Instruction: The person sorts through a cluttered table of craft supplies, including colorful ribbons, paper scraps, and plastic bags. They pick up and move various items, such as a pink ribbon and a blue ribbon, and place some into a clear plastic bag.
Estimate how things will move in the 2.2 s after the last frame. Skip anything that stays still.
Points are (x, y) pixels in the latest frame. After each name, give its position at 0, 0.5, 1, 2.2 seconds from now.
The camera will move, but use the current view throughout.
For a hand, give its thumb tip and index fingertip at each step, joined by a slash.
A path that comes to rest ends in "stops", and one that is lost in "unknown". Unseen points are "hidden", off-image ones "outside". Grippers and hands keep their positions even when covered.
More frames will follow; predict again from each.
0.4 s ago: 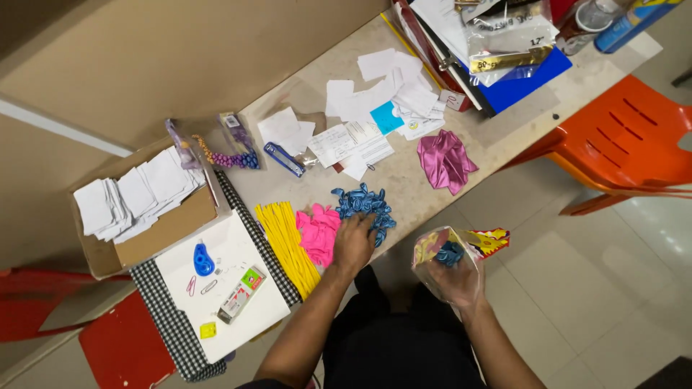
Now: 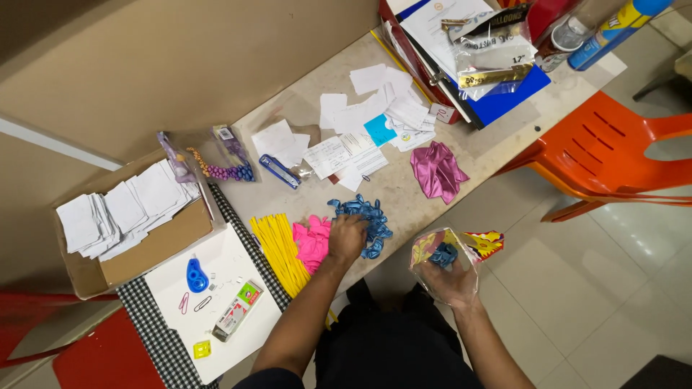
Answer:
clear plastic bag with yellow and red header: (448, 265) (441, 243) (468, 232) (467, 207)
handful of metallic blue balloons: (349, 214) (342, 216) (465, 221) (453, 194)
left hand: (363, 230)/(366, 223) (346, 210)/(345, 201) (456, 221)/(469, 205) (359, 221)/(360, 218)
right hand: (470, 245)/(441, 242) (457, 219)/(432, 217) (476, 204)/(442, 207) (469, 179)/(445, 180)

